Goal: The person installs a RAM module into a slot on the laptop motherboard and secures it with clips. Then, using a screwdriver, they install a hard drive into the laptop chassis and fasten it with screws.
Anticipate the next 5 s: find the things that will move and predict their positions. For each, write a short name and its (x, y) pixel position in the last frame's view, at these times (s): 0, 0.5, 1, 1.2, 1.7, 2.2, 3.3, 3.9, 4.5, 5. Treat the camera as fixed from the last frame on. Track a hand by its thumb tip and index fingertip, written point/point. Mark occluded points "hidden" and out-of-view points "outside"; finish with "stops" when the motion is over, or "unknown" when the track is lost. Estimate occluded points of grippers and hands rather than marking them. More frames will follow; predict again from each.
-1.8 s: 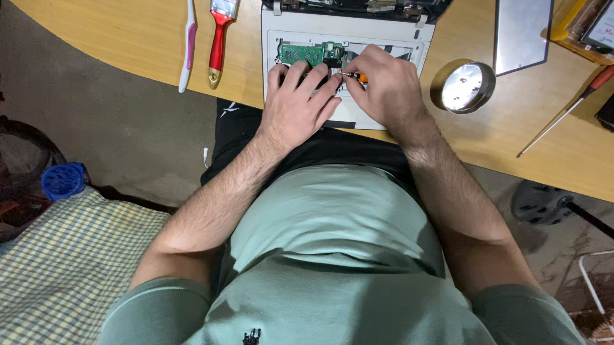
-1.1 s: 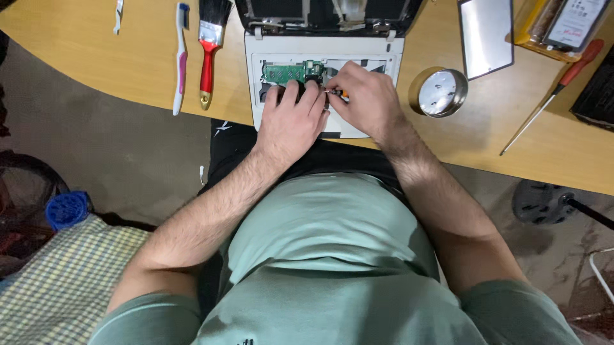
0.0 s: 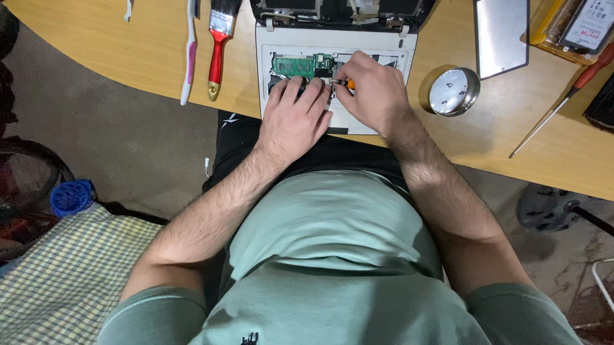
small orange-red screwdriver: (351, 84) (351, 84) (350, 84) (351, 84) (352, 86) (348, 82) (362, 102) (352, 101) (406, 140) (498, 121)
left hand: (329, 110)/(327, 86) (330, 109)/(329, 84) (330, 110)/(330, 82) (330, 109)/(329, 82) (327, 114)/(326, 87) (329, 113)/(328, 84) (332, 113)/(330, 82) (330, 116)/(328, 85) (330, 117)/(331, 84) (324, 131)/(325, 101)
right hand: (339, 83)/(340, 80) (338, 84)/(341, 80) (338, 84)/(342, 80) (339, 83)/(342, 79) (341, 84)/(340, 80) (338, 82)/(342, 79) (356, 100)/(350, 92) (346, 101)/(340, 89) (405, 142)/(403, 124) (492, 117)/(503, 114)

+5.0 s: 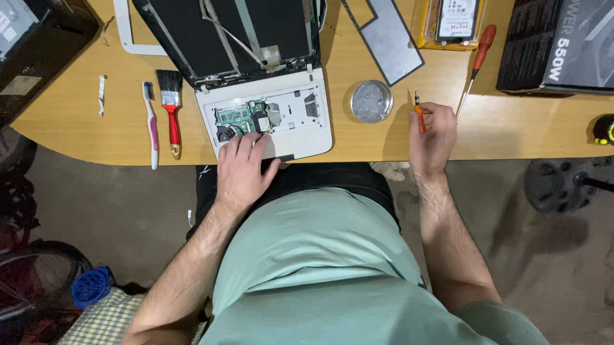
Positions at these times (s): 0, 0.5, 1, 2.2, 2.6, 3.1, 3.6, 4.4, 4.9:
laptop hard drive: (458, 17) (458, 17) (460, 7) (295, 115) (291, 112) (291, 110) (291, 109) (289, 112) (284, 114)
left hand: (276, 162)/(267, 137) (275, 160)/(268, 147) (284, 169)/(284, 160) (260, 146)/(260, 141) (267, 135)/(267, 126) (269, 130)/(268, 121) (269, 138)/(265, 123) (253, 116)/(251, 113) (255, 113)/(253, 111)
right hand: (413, 114)/(418, 108) (440, 85)/(447, 77) (444, 20)/(469, 12) (303, 129)/(286, 109) (293, 125)/(285, 109) (299, 124)/(286, 108) (296, 135)/(288, 120) (268, 114)/(265, 104) (266, 105)/(265, 105)

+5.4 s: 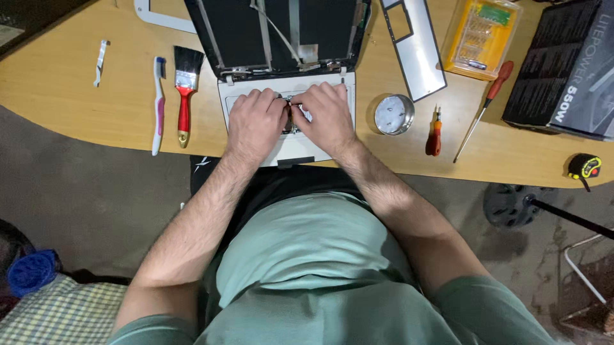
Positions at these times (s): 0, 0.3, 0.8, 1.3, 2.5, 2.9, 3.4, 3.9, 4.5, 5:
laptop hard drive: (309, 113) (307, 115) (303, 114) (302, 116) (308, 115) (308, 115) (305, 111) (295, 107) (304, 105) (319, 111)
left hand: (283, 107)/(281, 106) (282, 109)/(275, 111) (283, 122)/(279, 118) (282, 123)/(279, 113) (281, 123)/(278, 113) (280, 123)/(277, 114) (281, 123)/(278, 112) (281, 124)/(277, 113) (285, 131)/(281, 103) (279, 121)/(282, 108)
right hand: (294, 105)/(293, 104) (290, 108)/(288, 104) (292, 104)/(292, 106) (289, 104)/(292, 105) (294, 105)/(296, 109) (294, 105)/(295, 110) (296, 104)/(295, 105) (287, 109)/(283, 105) (296, 110)/(287, 107) (312, 123)/(306, 122)

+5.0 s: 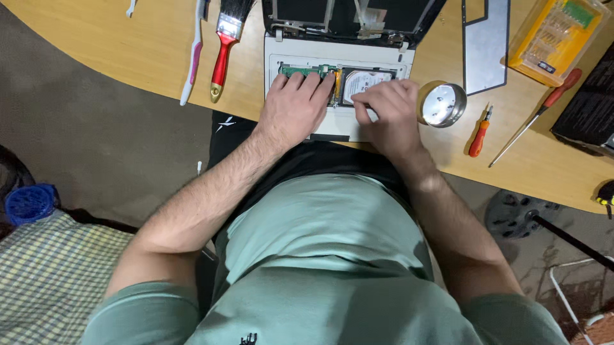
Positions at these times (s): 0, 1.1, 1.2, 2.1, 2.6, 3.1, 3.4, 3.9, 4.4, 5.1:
small orange-red screwdriver: (481, 134) (481, 134) (481, 134) (481, 134) (483, 133) (491, 128) (482, 127) (469, 124) (477, 115) (383, 58)
left hand: (324, 91)/(331, 77) (340, 126)/(337, 94) (337, 113)/(328, 79) (345, 115)/(352, 97) (380, 131)/(386, 101) (380, 129)/(382, 97) (371, 136)/(376, 99) (370, 135)/(376, 99) (367, 131)/(366, 103) (353, 123)/(349, 87)
right hand: (358, 99)/(353, 97) (402, 128)/(408, 115) (367, 120)/(378, 100) (363, 128)/(365, 125) (485, 137)/(501, 136) (496, 126)/(503, 120) (488, 122)/(495, 117) (471, 117)/(483, 117) (483, 108)/(488, 107) (368, 57)/(393, 42)

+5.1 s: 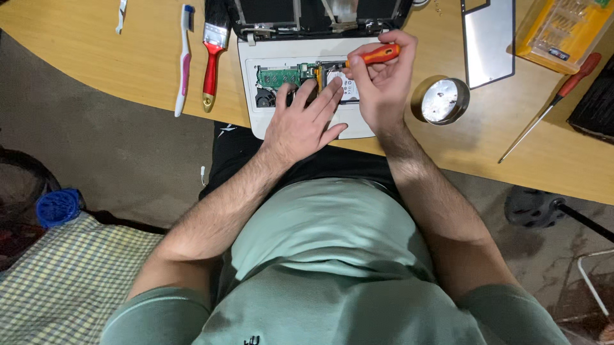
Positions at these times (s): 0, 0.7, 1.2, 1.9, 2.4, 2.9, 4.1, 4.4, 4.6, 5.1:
small orange-red screwdriver: (372, 57) (401, 73) (382, 79) (383, 82) (415, 74) (445, 71) (425, 56) stops
left hand: (345, 124)/(339, 88) (341, 123)/(333, 94) (336, 122)/(330, 101) (339, 116)/(331, 94) (345, 120)/(337, 91) (373, 120)/(378, 80) (375, 115)/(377, 79) stops
right hand: (354, 58)/(379, 41) (376, 78)/(389, 86) (379, 78)/(384, 85) (374, 79)/(379, 83) (403, 74)/(402, 81) (455, 53)/(438, 56) (404, 59)/(427, 53) stops

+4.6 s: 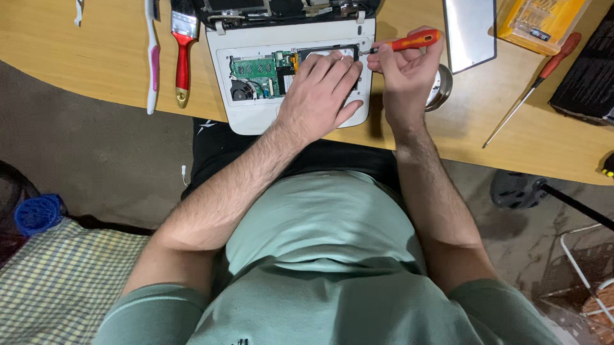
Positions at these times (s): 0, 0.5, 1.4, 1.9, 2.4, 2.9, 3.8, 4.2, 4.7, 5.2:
small orange-red screwdriver: (406, 43) (404, 44) (402, 48) (403, 52) (402, 55) (393, 49) hidden hidden (375, 48) hidden
left hand: (360, 103)/(358, 64) (360, 103)/(359, 63) (365, 102)/(362, 57) (364, 100)/(358, 56) (363, 101)/(359, 59) (363, 101)/(360, 57) (354, 97)/(360, 55) (357, 100)/(358, 59) (349, 90)/(358, 58) (362, 94)/(359, 57)
right hand: (385, 45)/(406, 39) (384, 47)/(405, 40) (383, 50)/(407, 43) (383, 51)/(406, 46) (381, 56)/(406, 49) (373, 53)/(392, 42) (373, 46)/(392, 54) (377, 54)/(380, 56) (359, 53)/(388, 37) (365, 46)/(375, 52)

